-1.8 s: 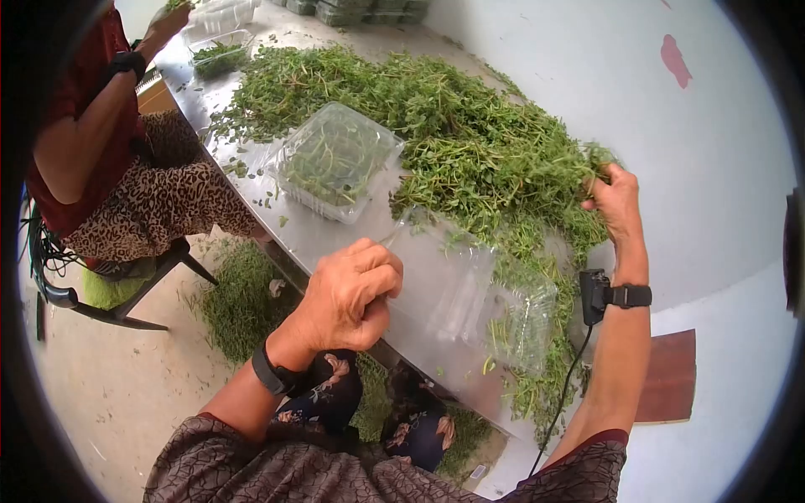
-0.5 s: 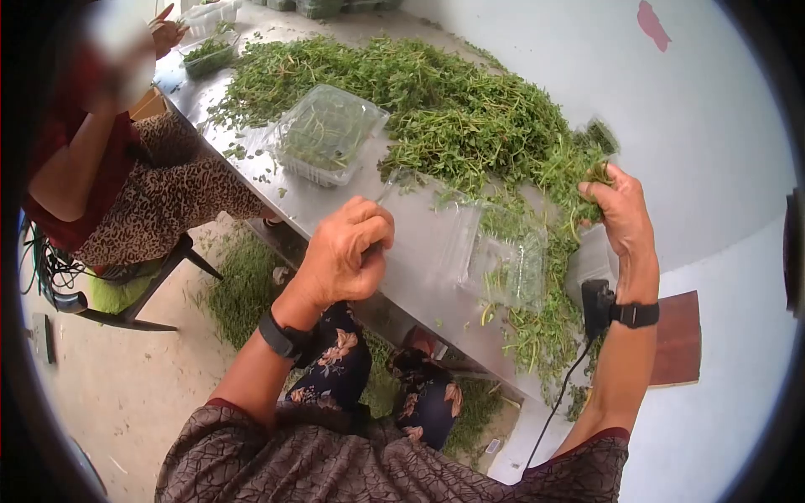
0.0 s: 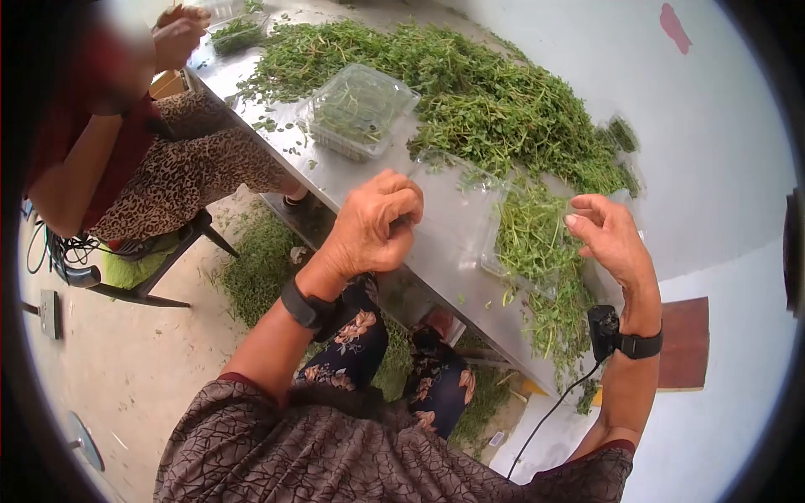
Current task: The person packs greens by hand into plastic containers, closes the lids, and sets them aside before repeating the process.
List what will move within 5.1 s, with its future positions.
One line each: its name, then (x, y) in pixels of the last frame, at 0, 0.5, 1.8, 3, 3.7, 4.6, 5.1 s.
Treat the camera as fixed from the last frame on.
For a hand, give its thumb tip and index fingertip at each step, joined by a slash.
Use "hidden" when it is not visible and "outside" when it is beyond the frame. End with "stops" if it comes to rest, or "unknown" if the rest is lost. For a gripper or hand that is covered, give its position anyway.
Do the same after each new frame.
clear plastic clamshell container: (488, 224) (488, 224) (488, 224) (488, 224) (496, 243) (497, 239) (498, 235)
left hand: (394, 226)/(407, 218) (392, 230)/(405, 220) (396, 222)/(406, 213) (415, 223)/(432, 188) (520, 319)/(512, 270) (526, 286)/(506, 258) (550, 294)/(551, 252)
right hand: (569, 219)/(573, 203) (455, 148)/(459, 109) (587, 310)/(590, 282) (525, 299)/(546, 278) (530, 308)/(538, 292) stops

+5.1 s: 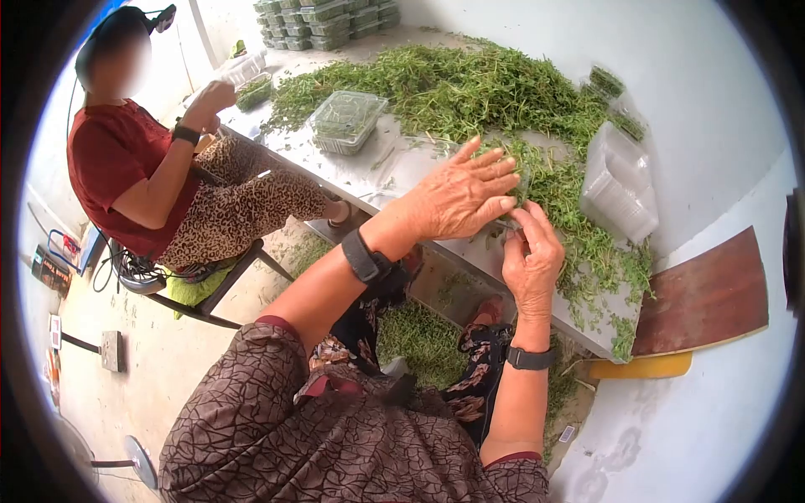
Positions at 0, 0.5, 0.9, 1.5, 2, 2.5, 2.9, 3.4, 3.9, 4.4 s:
left hand: (510, 203)/(514, 176) (511, 202)/(508, 199) (470, 157)/(477, 154) (468, 168)/(477, 169) (484, 215)/(469, 216) (522, 192)/(522, 174) (520, 202)/(510, 192) (495, 164)/(500, 152) (490, 194)/(460, 198) (455, 219)/(470, 210)
right hand: (516, 230)/(514, 209) (514, 233)/(514, 210) (514, 232)/(514, 211) (515, 232)/(514, 210) (515, 232)/(514, 209) (516, 231)/(515, 209) (512, 234)/(515, 208) (514, 235)/(513, 212) (514, 233)/(513, 206) (524, 225)/(532, 205)

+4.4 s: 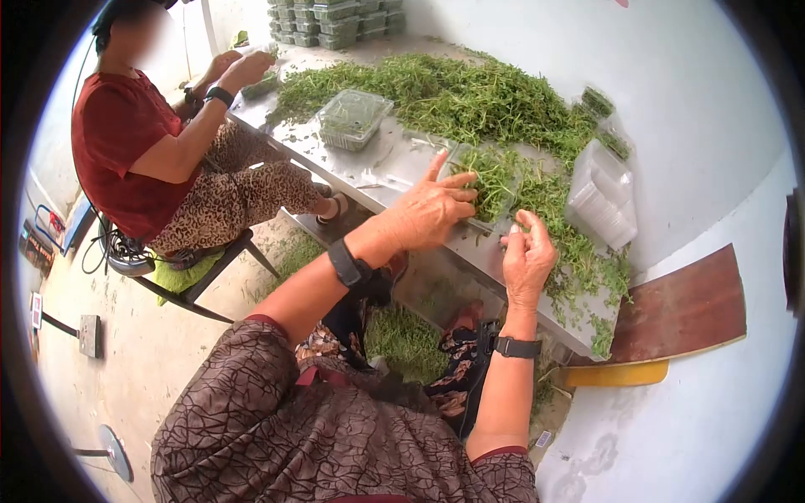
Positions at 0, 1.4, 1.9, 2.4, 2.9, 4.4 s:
left hand: (452, 218)/(465, 210) (515, 207)/(511, 181) (505, 217)/(497, 200) (499, 216)/(487, 208) (491, 218)/(483, 182) (497, 225)/(465, 221)
right hand: (514, 228)/(522, 210) (507, 229)/(505, 224) (508, 231)/(506, 225) (506, 230)/(504, 226) (509, 228)/(505, 222) (500, 171)/(502, 173)

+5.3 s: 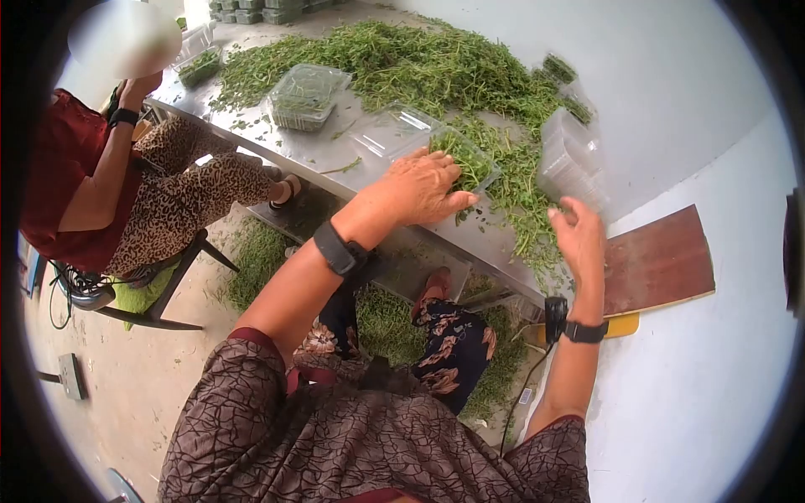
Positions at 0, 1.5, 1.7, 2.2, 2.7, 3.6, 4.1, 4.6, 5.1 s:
handful of leafy greens: hidden hidden hidden (477, 88) (481, 125) (457, 146) (454, 158) (454, 158) hidden
left hand: (471, 199)/(449, 181) (442, 327)/(441, 324) (430, 296)/(438, 292) (434, 306)/(451, 290) (431, 306)/(446, 290) (432, 298)/(445, 283) (429, 310)/(436, 300) (421, 237)/(432, 200) (430, 212)/(437, 198)
right hand: (556, 208)/(568, 199) (443, 92)/(438, 60) (435, 93)/(417, 70) (499, 85)/(496, 79) (482, 134)/(488, 111) (491, 143)/(496, 132) (498, 190)/(510, 166) (489, 213)/(497, 199) (496, 211)/(492, 201)

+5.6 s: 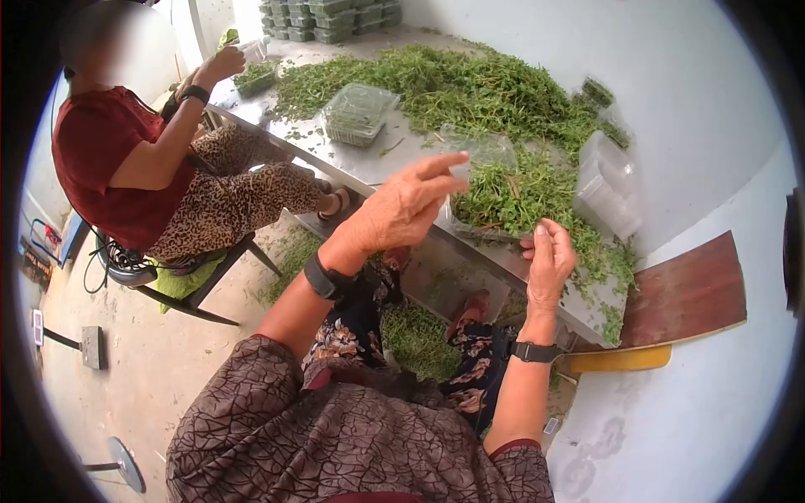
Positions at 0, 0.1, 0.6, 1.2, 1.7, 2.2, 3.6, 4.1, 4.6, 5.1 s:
left hand: (440, 208)/(465, 191) (468, 203)/(487, 179) (481, 214)/(470, 205) (441, 194)/(455, 171) (466, 217)/(454, 212) (487, 218)/(483, 205) (485, 223)/(485, 200) (457, 174)/(468, 150) (467, 232)/(462, 221) (424, 180)/(438, 160)
right hand: (541, 226)/(538, 218) (537, 225)/(533, 220) (535, 228)/(527, 224) stops

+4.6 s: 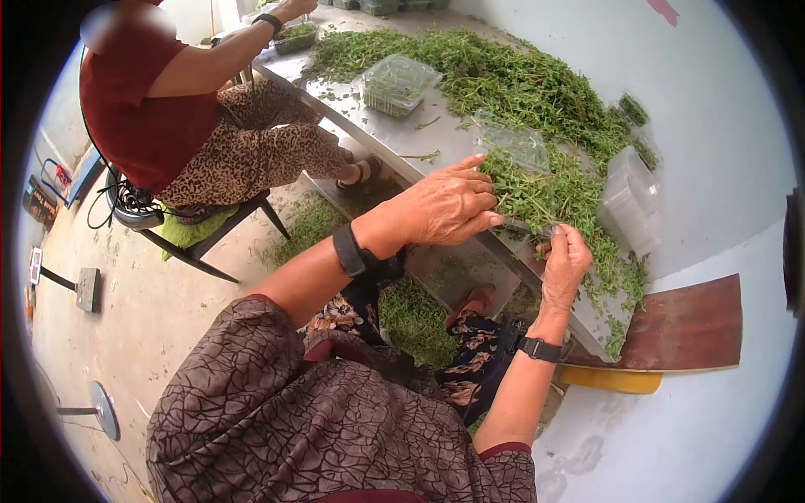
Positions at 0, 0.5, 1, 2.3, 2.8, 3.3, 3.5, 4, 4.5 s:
left hand: (495, 218)/(491, 207) (465, 156)/(479, 140) (481, 197)/(486, 179) (489, 231)/(516, 204) (526, 227)/(523, 195) (526, 218)/(512, 205) (522, 213)/(508, 205) (516, 207)/(521, 187) (514, 206)/(512, 193)
right hand: (557, 226)/(548, 224) (557, 226)/(548, 223) (557, 227)/(548, 224) (558, 223)/(552, 215) (566, 223)/(568, 206) (552, 197)/(544, 188) (534, 194)/(528, 188) (535, 192)/(529, 187) (534, 239)/(535, 222)

